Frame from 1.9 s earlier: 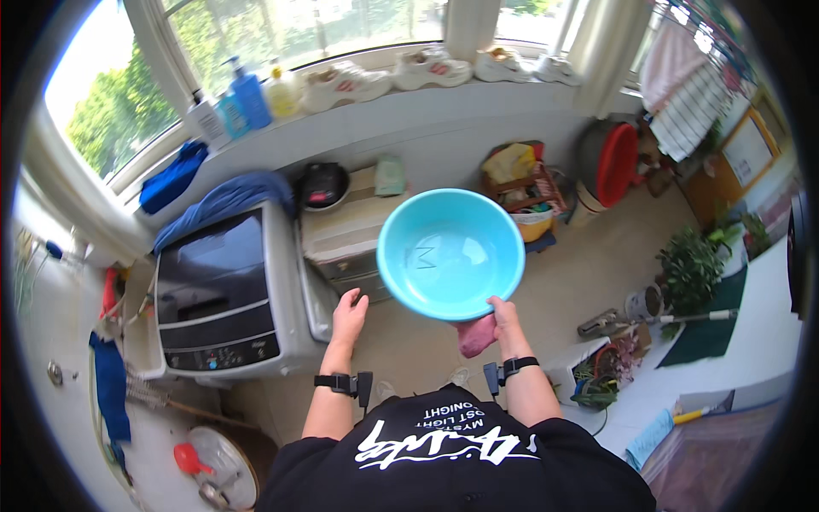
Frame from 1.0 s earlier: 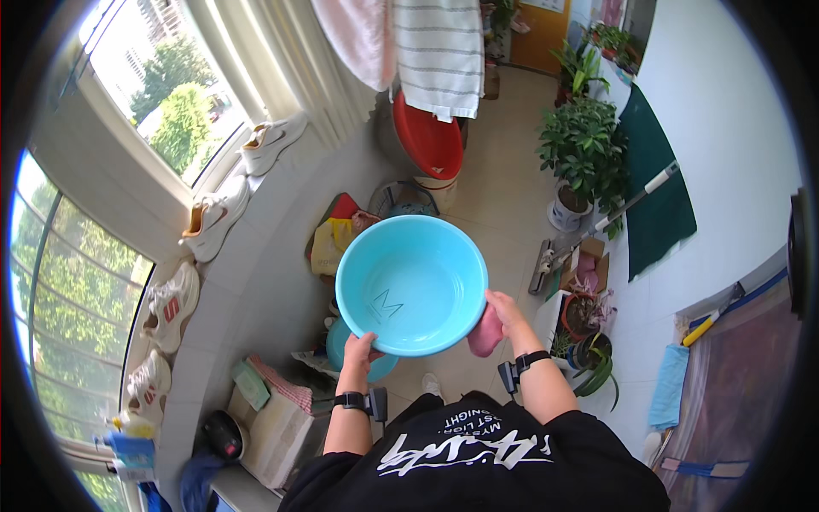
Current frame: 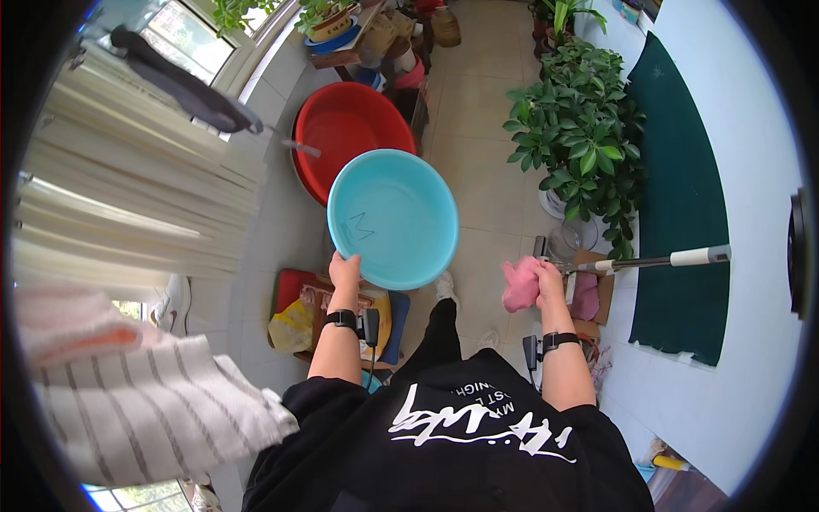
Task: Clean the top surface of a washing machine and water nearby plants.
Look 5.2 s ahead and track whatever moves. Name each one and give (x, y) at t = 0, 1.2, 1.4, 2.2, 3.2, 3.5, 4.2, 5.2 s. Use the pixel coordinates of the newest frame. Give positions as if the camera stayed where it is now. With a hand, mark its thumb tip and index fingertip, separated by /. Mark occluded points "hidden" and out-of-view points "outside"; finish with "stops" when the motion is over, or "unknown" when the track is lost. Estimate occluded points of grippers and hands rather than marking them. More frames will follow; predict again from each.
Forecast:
light blue plastic basin: (393, 219) (364, 145) (360, 149) (364, 143) stops
pink cleaning cloth: (520, 284) (484, 167) (479, 161) (410, 80) (360, 150) (329, 117) (249, 59) (299, 6)
left hand: (354, 254)/(347, 245) (338, 149)/(338, 146) (340, 159)/(332, 157) (377, 89)/(379, 102) (325, 165)/(335, 156) (307, 123)/(302, 125) (260, 65)/(252, 58) (283, 20)/(281, 19)
right hand: (532, 262)/(531, 258) (492, 160)/(495, 162) (488, 154)/(490, 156) (409, 79)/(409, 79) (346, 130)/(346, 131) (364, 102)/(365, 104) (377, 75)/(377, 77) (388, 45)/(388, 47)

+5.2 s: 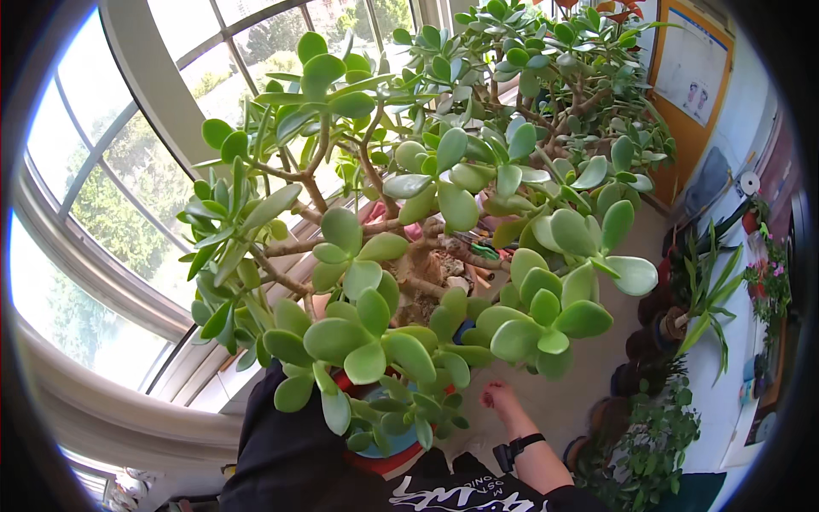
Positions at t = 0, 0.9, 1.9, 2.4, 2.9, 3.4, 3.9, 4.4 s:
pink cleaning cloth: (407, 228) hidden hidden (271, 361) (245, 401) (295, 440) (365, 435) (372, 443)
left hand: (365, 250)/(366, 236) (387, 228)/(390, 217) (336, 277)/(339, 264) (255, 367)/(257, 353) (224, 409)/(234, 396) (276, 451)/(277, 441) (305, 466)/(307, 459) (325, 510)/(325, 506)
right hand: (483, 383)/(481, 385) (515, 370)/(514, 370) (492, 392)/(490, 392) (440, 420)/(439, 421) (337, 431)/(337, 428) (304, 446)/(299, 425) (365, 434)/(362, 419) (362, 440)/(360, 432)

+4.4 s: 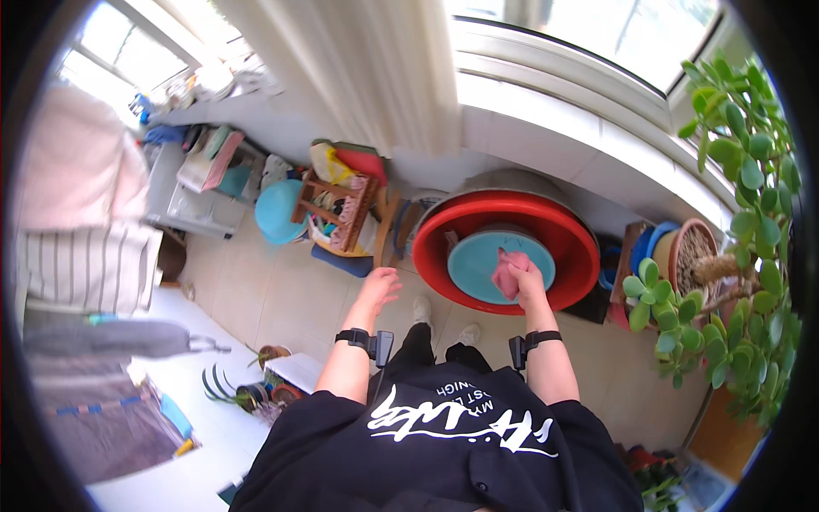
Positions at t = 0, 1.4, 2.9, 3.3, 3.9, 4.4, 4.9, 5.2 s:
pink cleaning cloth: (508, 273) (217, 318) (147, 253) (140, 240) (119, 222) (116, 208) (151, 198) (161, 184)
left hand: (392, 272)/(392, 268) (182, 319)/(188, 317) (135, 270)/(136, 268) (132, 264)/(134, 268) (109, 224)/(117, 220) (114, 211)/(120, 206) (148, 193)/(150, 194) (156, 186)/(157, 185)
right hand: (507, 263)/(510, 255) (233, 303)/(236, 299) (151, 223)/(153, 219) (140, 212)/(142, 212) (113, 220)/(115, 220) (110, 198)/(110, 197) (147, 191)/(153, 183) (159, 178)/(161, 176)

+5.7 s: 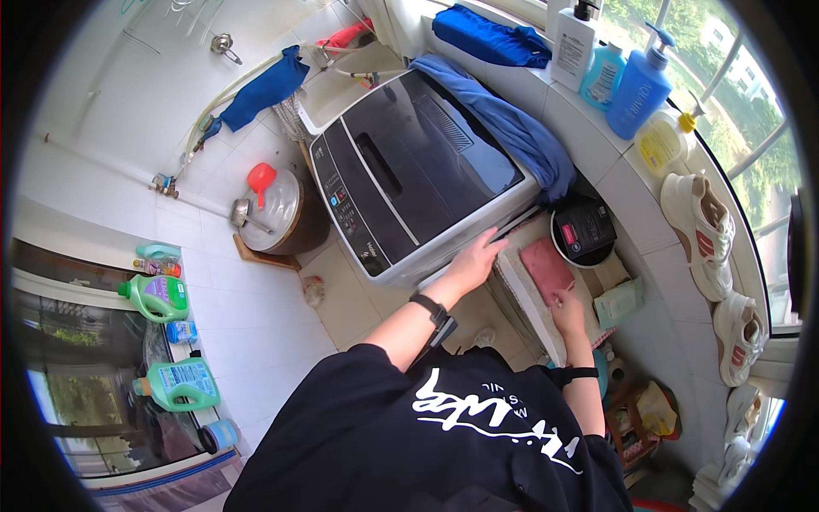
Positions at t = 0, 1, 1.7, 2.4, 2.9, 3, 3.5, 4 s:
pink cleaning cloth: (546, 270) (487, 249) stops
left hand: (490, 257)/(504, 244) (322, 212)/(311, 193) (304, 182)/(301, 184) (312, 182)/(308, 175) (315, 183)/(311, 175) (314, 183)/(310, 175) (310, 180)/(306, 174) (306, 179)/(302, 171)
right hand: (551, 302)/(553, 292) (378, 220)/(398, 197) (367, 218)/(390, 203) unknown

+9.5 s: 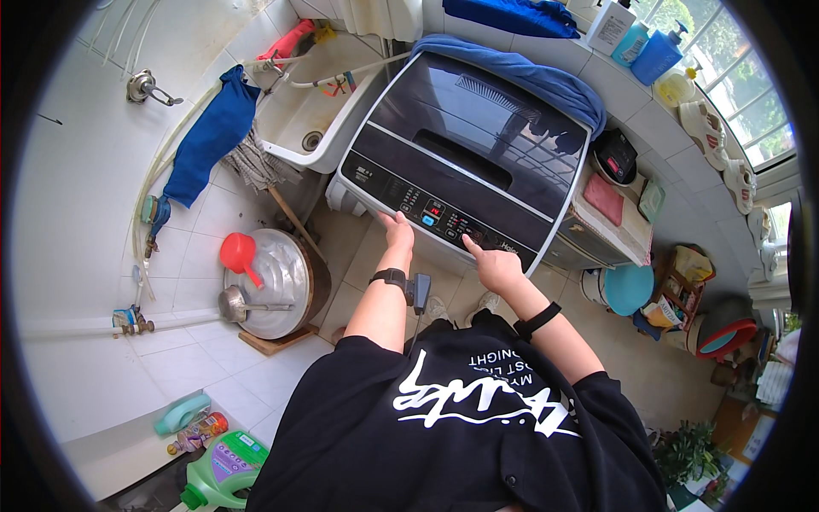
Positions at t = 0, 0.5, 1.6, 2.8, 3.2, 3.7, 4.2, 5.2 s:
right hand: (485, 265)/(464, 237) (485, 266)/(464, 236) (484, 264)/(464, 237) (485, 266)/(465, 237) (494, 239)/(491, 222) (515, 233)/(529, 206) unknown

